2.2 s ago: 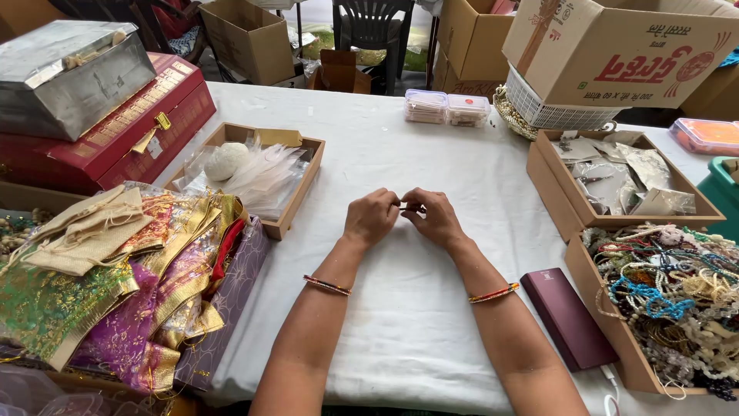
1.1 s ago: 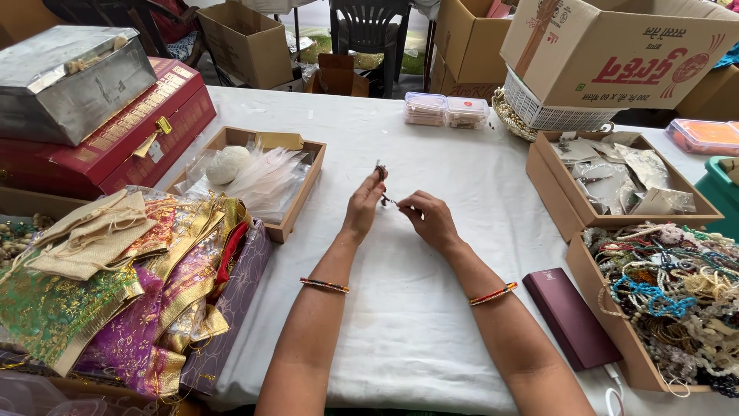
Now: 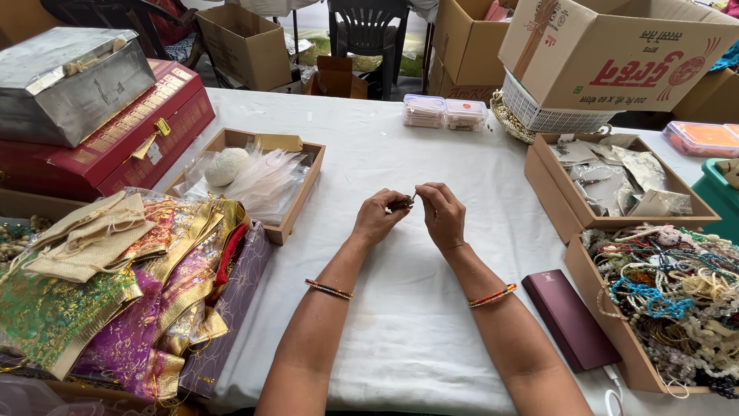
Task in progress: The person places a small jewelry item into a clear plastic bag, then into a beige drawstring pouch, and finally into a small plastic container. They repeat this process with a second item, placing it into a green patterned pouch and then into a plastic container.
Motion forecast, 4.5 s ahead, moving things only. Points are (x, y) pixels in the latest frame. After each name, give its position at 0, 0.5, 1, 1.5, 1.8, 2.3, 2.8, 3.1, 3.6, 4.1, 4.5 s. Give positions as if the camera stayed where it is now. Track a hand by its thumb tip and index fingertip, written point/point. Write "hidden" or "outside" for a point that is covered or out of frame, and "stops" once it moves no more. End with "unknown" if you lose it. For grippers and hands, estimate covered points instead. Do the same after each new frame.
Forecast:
dark brown bead string: (402, 203) (414, 211) (396, 190) (396, 196) (400, 206) (399, 201) (391, 200) (395, 202) stops
left hand: (410, 211)/(409, 205) (414, 218)/(416, 212) (396, 190)/(398, 187) (390, 196)/(397, 196) (394, 198)/(402, 204) (402, 202)/(405, 203) (392, 192)/(391, 193) (392, 190)/(393, 194) (395, 193)/(394, 195) (393, 193)/(395, 198) (387, 193)/(391, 200)
right hand: (420, 190)/(418, 187) (421, 189)/(426, 188) (398, 211)/(397, 203) (394, 208)/(393, 205) (396, 207)/(405, 188) (397, 206)/(400, 195) (391, 213)/(397, 191) (401, 208)/(397, 198) (410, 196)/(396, 196) (403, 196)/(396, 197) (402, 197)/(392, 195)

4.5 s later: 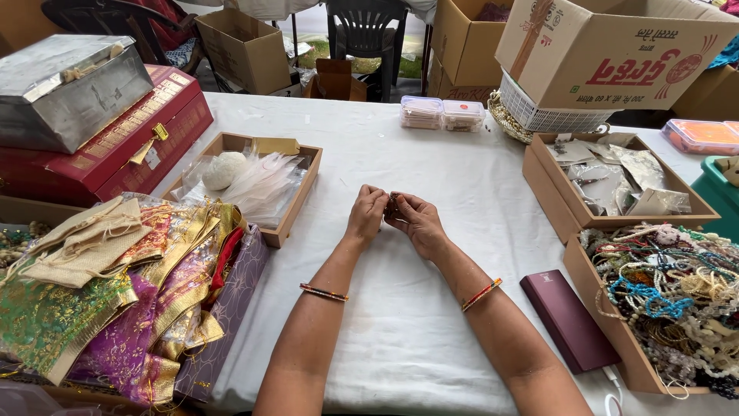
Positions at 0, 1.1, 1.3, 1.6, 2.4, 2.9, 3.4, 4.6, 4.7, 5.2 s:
dark brown bead string: (391, 208) (404, 209) (405, 203) (405, 200) (407, 209) (405, 210) (403, 216) (412, 208) (414, 206) (416, 202)
small clear plastic bag: hidden hidden hidden hidden hidden hidden hidden (396, 176) (397, 174) (362, 157)
left hand: (385, 195)/(389, 201) (404, 208)/(405, 188) (400, 203)/(393, 172) (404, 211)/(401, 191) (404, 198)/(402, 175) (394, 204)/(394, 199) (394, 195)/(396, 182) (360, 159)/(368, 160) (363, 161)/(372, 162) (373, 188)/(385, 178)
right hand: (400, 198)/(389, 196) (408, 197)/(400, 198) (413, 194)/(402, 195) (415, 188)/(404, 189) (413, 195)/(402, 200) (412, 196)/(402, 203) (411, 203)/(398, 208) (424, 195)/(412, 197) (425, 194)/(414, 196) (429, 193)/(418, 192)

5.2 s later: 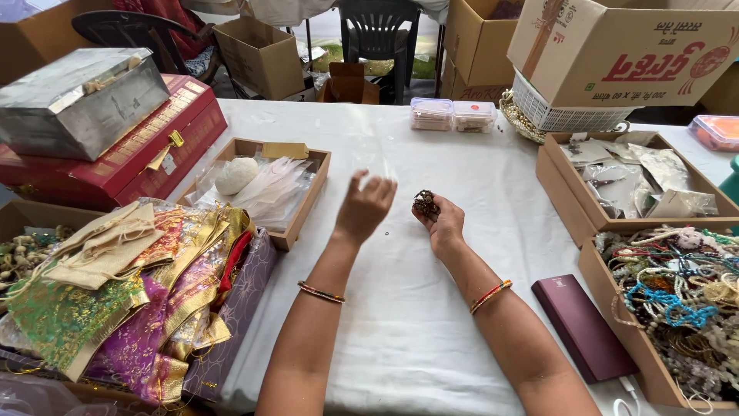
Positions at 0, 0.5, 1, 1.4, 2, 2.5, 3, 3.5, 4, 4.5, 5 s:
dark brown bead string: (425, 206) (413, 207) (411, 206) (405, 218) (401, 219) (403, 218) (405, 217) (393, 212) (387, 224) (381, 217) (410, 222)
small clear plastic bag: (369, 162) (370, 174) (388, 196) (366, 201) (363, 198) (368, 199) (396, 204) (403, 202) (405, 207) (389, 212) (398, 206)
left hand: (380, 192)/(392, 182) (373, 204)/(383, 203) (388, 212)/(395, 185) (403, 228)/(411, 200) (392, 214)/(407, 197) (401, 202)/(394, 176) (405, 205)/(374, 171) (395, 210)/(390, 205) (380, 198)/(390, 200) (371, 197)/(381, 195) (377, 201)/(374, 199)
right hand: (437, 196)/(427, 196) (427, 199)/(412, 197) (424, 198)/(408, 196) (407, 210)/(410, 210) (398, 229)/(397, 222) (400, 223)/(400, 218) (421, 186)/(420, 182) (440, 171)/(436, 168) (431, 197)/(433, 197) (441, 190)/(436, 187) (430, 196)/(433, 199)

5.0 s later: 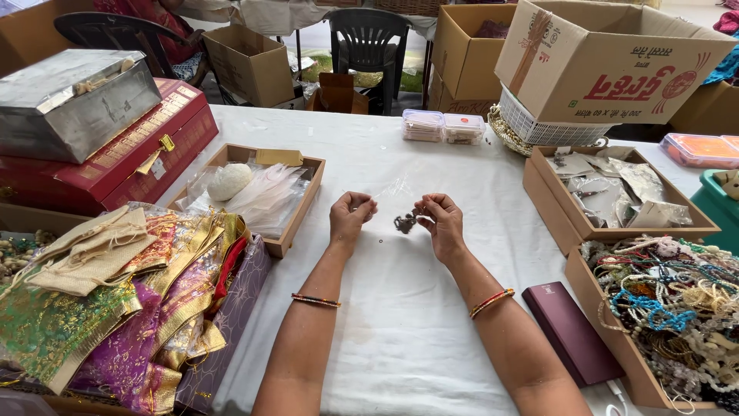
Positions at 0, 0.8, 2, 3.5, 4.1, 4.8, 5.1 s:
dark brown bead string: (405, 222) (405, 233) (398, 229) (389, 212) (388, 217) (389, 222) (400, 219)
small clear plastic bag: (394, 206) (386, 223) (398, 217) (398, 207) (393, 210) (393, 217) (400, 211)
left hand: (373, 201)/(369, 199) (362, 204)/(370, 197) (390, 215)/(392, 209) (393, 217)/(391, 201) (389, 210)/(378, 184) (391, 209)/(392, 201) (394, 205)/(391, 220)
right hand: (425, 196)/(427, 200) (414, 207)/(410, 199) (408, 211)/(412, 207) (402, 213)/(403, 208) (404, 216)/(420, 192) (395, 224)/(398, 218) (409, 204)/(411, 208)

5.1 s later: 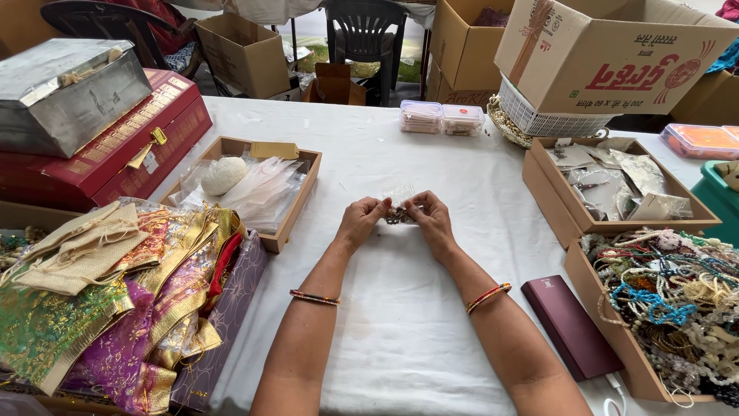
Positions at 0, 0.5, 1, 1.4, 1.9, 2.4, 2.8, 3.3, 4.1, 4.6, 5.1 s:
dark brown bead string: (397, 215) (391, 216) (391, 218) (388, 218) (380, 218) (379, 218) (379, 218) (382, 222) (388, 217) stops
small clear plastic bag: (397, 207) (393, 209) (394, 211) (390, 215) (382, 213) (380, 213) (380, 215) (382, 221) (391, 219) stops
left hand: (391, 201)/(388, 216) (385, 200)/(384, 207) (388, 202)/(386, 207) (385, 200)/(379, 194) (376, 192)/(377, 185) (377, 192)/(376, 180) (379, 194)/(378, 183) (380, 194)/(378, 187) (60, 230)/(71, 212) (48, 129)/(39, 131) (337, 134)/(330, 132)
right hand: (407, 200)/(408, 204) (402, 209)/(403, 206) (404, 206)/(416, 185) (397, 209)/(398, 215) (392, 206)/(390, 200) (381, 212)/(389, 192) (386, 205)/(386, 202) (389, 204)/(389, 201) (397, 203)/(398, 203) stops

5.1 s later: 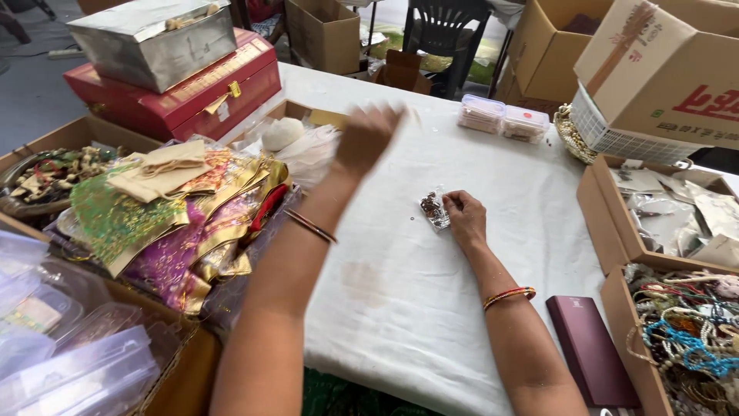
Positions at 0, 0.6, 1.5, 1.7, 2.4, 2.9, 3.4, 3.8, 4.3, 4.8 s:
dark brown bead string: (432, 208) (431, 208) (434, 212) (437, 207) (436, 193) (432, 217) (433, 214) (436, 204) (423, 210) (425, 212)
beige drawstring pouch: hidden hidden (370, 109) (421, 190) (427, 186) (422, 174) (423, 172) (426, 163) (413, 179) (414, 171)
beige drawstring pouch: hidden (220, 166) (220, 190) stops
left hand: (398, 114)/(391, 111) (216, 128)/(228, 124) (354, 115)/(364, 102) (412, 187)/(413, 186) (424, 187)/(428, 176) (431, 196)/(438, 186) (433, 197)/(446, 186) (433, 195)/(449, 184) (415, 175)/(384, 162) (429, 189)/(421, 176)

